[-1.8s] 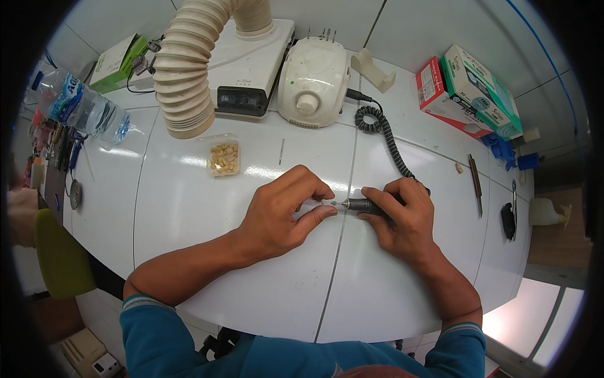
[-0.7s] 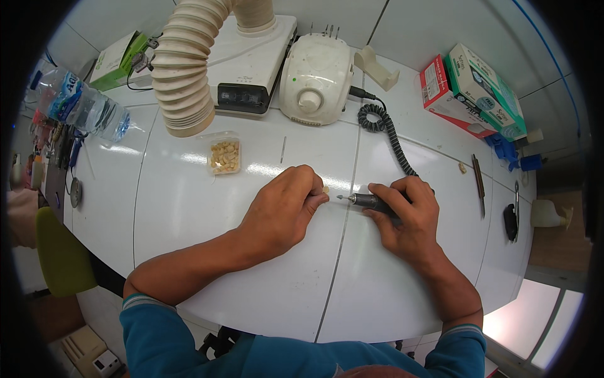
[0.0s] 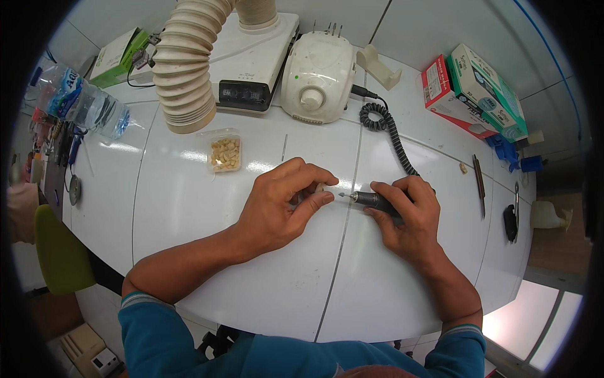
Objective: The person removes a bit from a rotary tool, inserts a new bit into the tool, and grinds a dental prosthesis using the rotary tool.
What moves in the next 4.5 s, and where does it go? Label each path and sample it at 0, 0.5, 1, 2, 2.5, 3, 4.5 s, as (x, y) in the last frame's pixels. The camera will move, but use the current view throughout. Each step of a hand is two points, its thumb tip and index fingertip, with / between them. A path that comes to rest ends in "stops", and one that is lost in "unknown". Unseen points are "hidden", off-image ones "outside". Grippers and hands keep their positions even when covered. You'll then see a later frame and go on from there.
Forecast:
black rotary tool handpiece: (378, 200) (379, 200) (379, 200) (377, 202) (372, 200) (370, 195) (368, 194)
grinding bit with gray-green tip: (344, 196) (345, 193) (344, 194) (342, 195) (337, 191) (336, 183) (333, 182)

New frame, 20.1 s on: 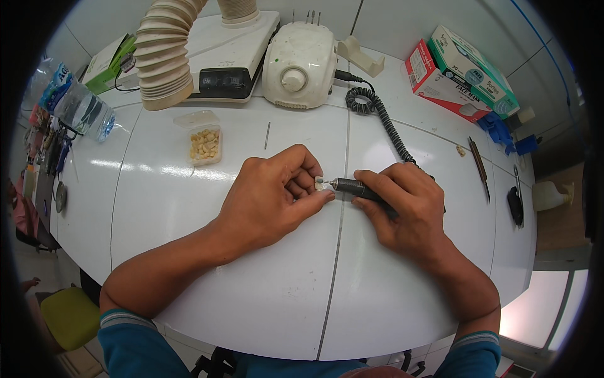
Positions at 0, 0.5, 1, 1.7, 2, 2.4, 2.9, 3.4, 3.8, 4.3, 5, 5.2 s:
black rotary tool handpiece: (364, 190) (365, 190) (367, 190) (381, 175) (377, 175) (387, 165) (392, 158) (395, 157) (392, 158) (388, 167) (381, 167) (382, 168)
grinding bit with gray-green tip: (324, 181) (324, 181) (326, 183) (339, 160) (334, 159) (351, 142) (360, 135) (363, 131) (359, 130) (353, 141) stops
left hand: (329, 197)/(313, 181) (328, 197)/(314, 181) (329, 196)/(318, 181) (319, 188)/(315, 165) (327, 187)/(319, 153) (353, 60)/(347, 59) (355, 66)/(349, 72) (362, 124)/(342, 112) (357, 152)/(339, 116) (354, 154)/(348, 131) (350, 156)/(348, 137) (351, 157)/(348, 138)
right hand: (360, 201)/(362, 179) (360, 201)/(362, 179) (363, 202)/(365, 180) (371, 184)/(382, 163) (372, 184)/(381, 164) (375, 175)/(388, 154) (384, 166)/(394, 153) (383, 163)/(397, 156) (378, 166)/(396, 161) (377, 176)/(392, 163) (374, 181)/(382, 162) (373, 181)/(382, 162)

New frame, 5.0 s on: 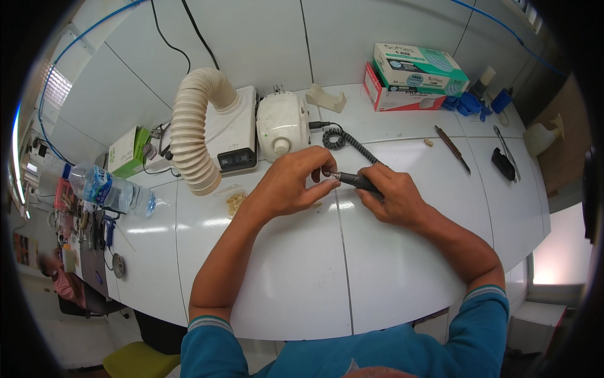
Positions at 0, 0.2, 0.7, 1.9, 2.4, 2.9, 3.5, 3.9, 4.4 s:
grinding bit with gray-green tip: (331, 174) (332, 174) (321, 158) (259, 89) (258, 91) (258, 95) hidden hidden hidden
thin metal bur bit: hidden hidden hidden hidden hidden hidden (271, 92) (273, 88) (322, 112)
left hand: (334, 185)/(329, 172) (335, 185)/(329, 173) (315, 162)/(310, 159) (259, 91)/(260, 84) (261, 94)/(262, 85) (266, 100)/(259, 83) (270, 93)/(266, 88) (270, 87)/(266, 84) (312, 107)/(310, 104)

